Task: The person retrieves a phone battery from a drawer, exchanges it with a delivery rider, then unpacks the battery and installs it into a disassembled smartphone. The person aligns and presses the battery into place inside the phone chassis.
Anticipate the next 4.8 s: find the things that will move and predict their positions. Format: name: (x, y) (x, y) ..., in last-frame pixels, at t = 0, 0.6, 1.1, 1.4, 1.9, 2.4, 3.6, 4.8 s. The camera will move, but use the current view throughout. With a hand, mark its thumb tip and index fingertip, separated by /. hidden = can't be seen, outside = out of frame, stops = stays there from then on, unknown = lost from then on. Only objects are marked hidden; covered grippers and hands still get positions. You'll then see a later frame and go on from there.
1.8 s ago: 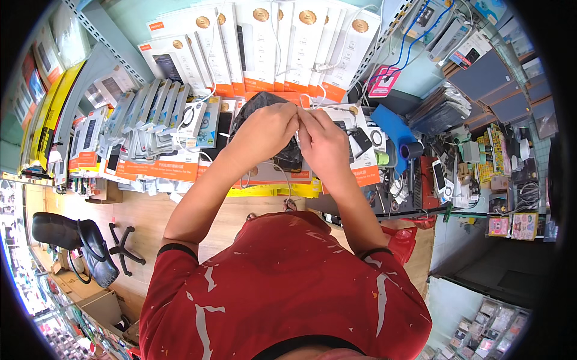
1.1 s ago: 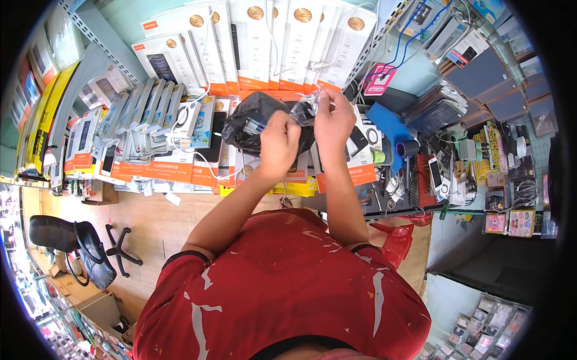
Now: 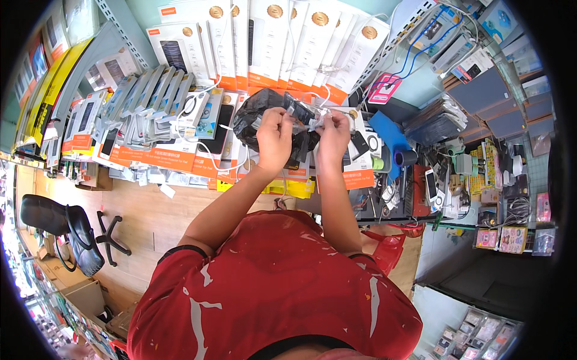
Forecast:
black and orange phone battery: (302, 113) (303, 110) (337, 110) (338, 113) (217, 183) (144, 255) (118, 287) (77, 301)
clear plastic battery sleeve: (305, 114) (303, 107) (284, 106) (288, 103) (288, 103) hidden hidden hidden
left hand: (288, 114)/(287, 120) (287, 104)/(282, 102) (262, 96)/(253, 88) (267, 106)/(249, 90) (208, 197)/(205, 188) (145, 253)/(143, 243) (126, 285)/(116, 285) (78, 297)/(76, 301)
right hand: (327, 114)/(329, 112) (310, 114)/(314, 114) (359, 111)/(355, 115) (362, 114)/(355, 114) (233, 179)/(228, 166) (144, 243)/(132, 240) (115, 283)/(108, 282) (74, 298)/(74, 298)

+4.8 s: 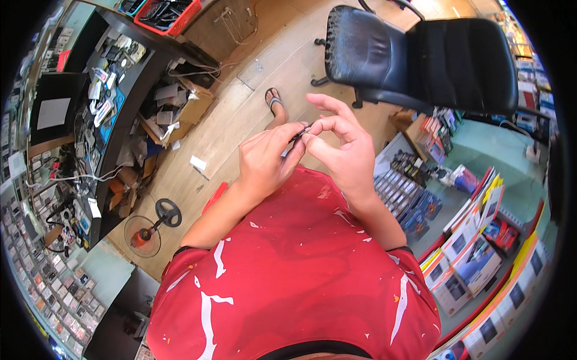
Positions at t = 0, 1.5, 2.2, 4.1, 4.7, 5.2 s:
black and orange phone battery: (297, 139) outside (316, 8) outside outside outside
left hand: (303, 141)/(300, 127) outside (310, 4)/(308, 5) outside outside outside
right hand: (308, 138)/(309, 134) outside outside outside outside outside

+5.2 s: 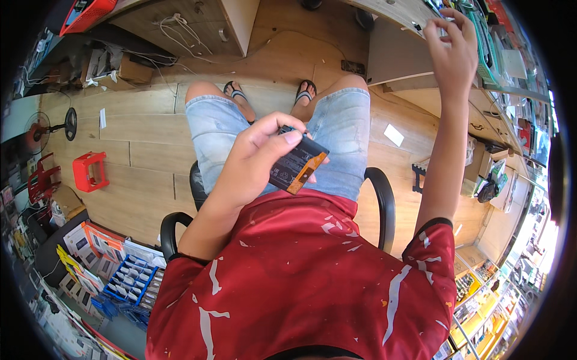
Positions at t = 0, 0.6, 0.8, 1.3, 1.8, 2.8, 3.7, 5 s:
black and orange phone battery: (297, 162) (285, 107) (310, 57) (380, 47) (397, 56) (394, 56) (324, 124) (296, 152)
opened smartphone chassis: hidden hidden hidden outside outside outside (281, 144) (283, 144)
left hand: (292, 136)/(302, 133) (272, 97)/(277, 70) (295, 45)/(298, 19) outside outside unknown
right hand: (425, 25)/(428, 21) (385, 29)/(391, 23) (326, 78)/(321, 73) (384, 64)/(377, 64) (400, 73)/(395, 68) (401, 76)/(395, 69) (324, 145)/(331, 133) (310, 162)/(314, 149)

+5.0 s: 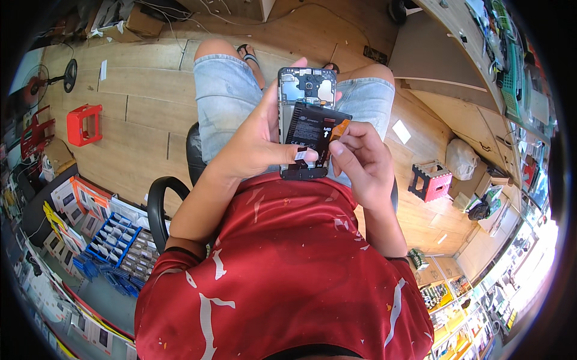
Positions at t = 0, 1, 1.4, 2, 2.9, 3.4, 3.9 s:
black and orange phone battery: (316, 133) (310, 139) (311, 141) (308, 139) (307, 153) (304, 156) (302, 161)
opened smartphone chassis: (306, 121) (307, 123) (310, 124) (308, 125) (314, 136) (311, 138) (310, 143)
left hand: (317, 159)/(306, 62) (318, 142)/(306, 64) (315, 131)/(309, 65) (316, 131)/(312, 69) (310, 144)/(313, 77) (303, 144)/(308, 80) (299, 142)/(306, 79)
right hand: (330, 147)/(336, 134) (327, 146)/(333, 136) (329, 146)/(336, 139) (333, 143)/(341, 132) (329, 136)/(334, 123) (326, 141)/(328, 126) (327, 146)/(322, 127)

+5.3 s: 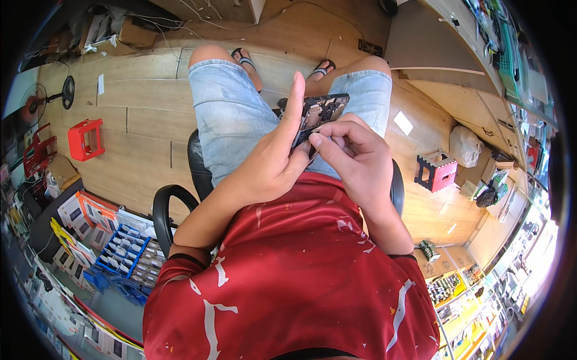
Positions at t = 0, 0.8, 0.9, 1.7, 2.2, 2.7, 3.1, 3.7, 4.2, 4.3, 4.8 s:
black and orange phone battery: (305, 145) (304, 146) (305, 145) (309, 156) (306, 156) (306, 157) (305, 160) stops
opened smartphone chassis: (310, 131) (310, 130) (311, 129) (313, 137) (310, 138) (311, 141) (311, 144) (312, 145) stops
left hand: (301, 146)/(295, 75) (304, 145)/(294, 76) (304, 145)/(296, 77) (306, 139)/(295, 75) (297, 136)/(292, 74) (302, 137)/(298, 78) (304, 143)/(307, 83) (302, 140)/(301, 82) (304, 142)/(303, 84) stops
right hand: (315, 141)/(316, 134) (311, 140)/(314, 132) (315, 138)/(318, 130) (318, 135)/(319, 125) (315, 135)/(317, 124) (329, 133)/(337, 116) (318, 140)/(325, 129) (320, 143)/(324, 134) (321, 146)/(325, 135) stops

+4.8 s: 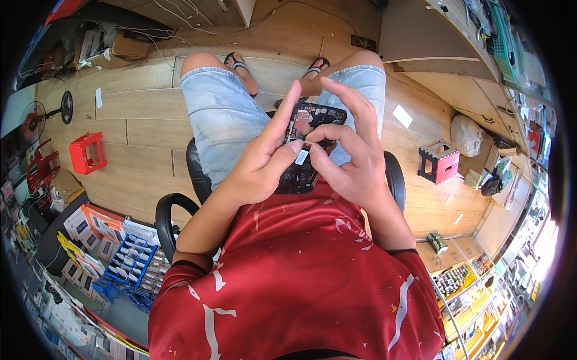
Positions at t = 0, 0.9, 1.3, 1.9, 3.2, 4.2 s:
left hand: (297, 146)/(294, 87) (294, 144)/(292, 79) (288, 142)/(284, 80) (311, 157)/(282, 78) (308, 160)/(285, 82) (295, 153)/(288, 87)
right hand: (316, 145)/(319, 138) (325, 142)/(351, 112) (319, 147)/(333, 130) (315, 146)/(325, 135) (322, 145)/(335, 135) (312, 144)/(339, 116)

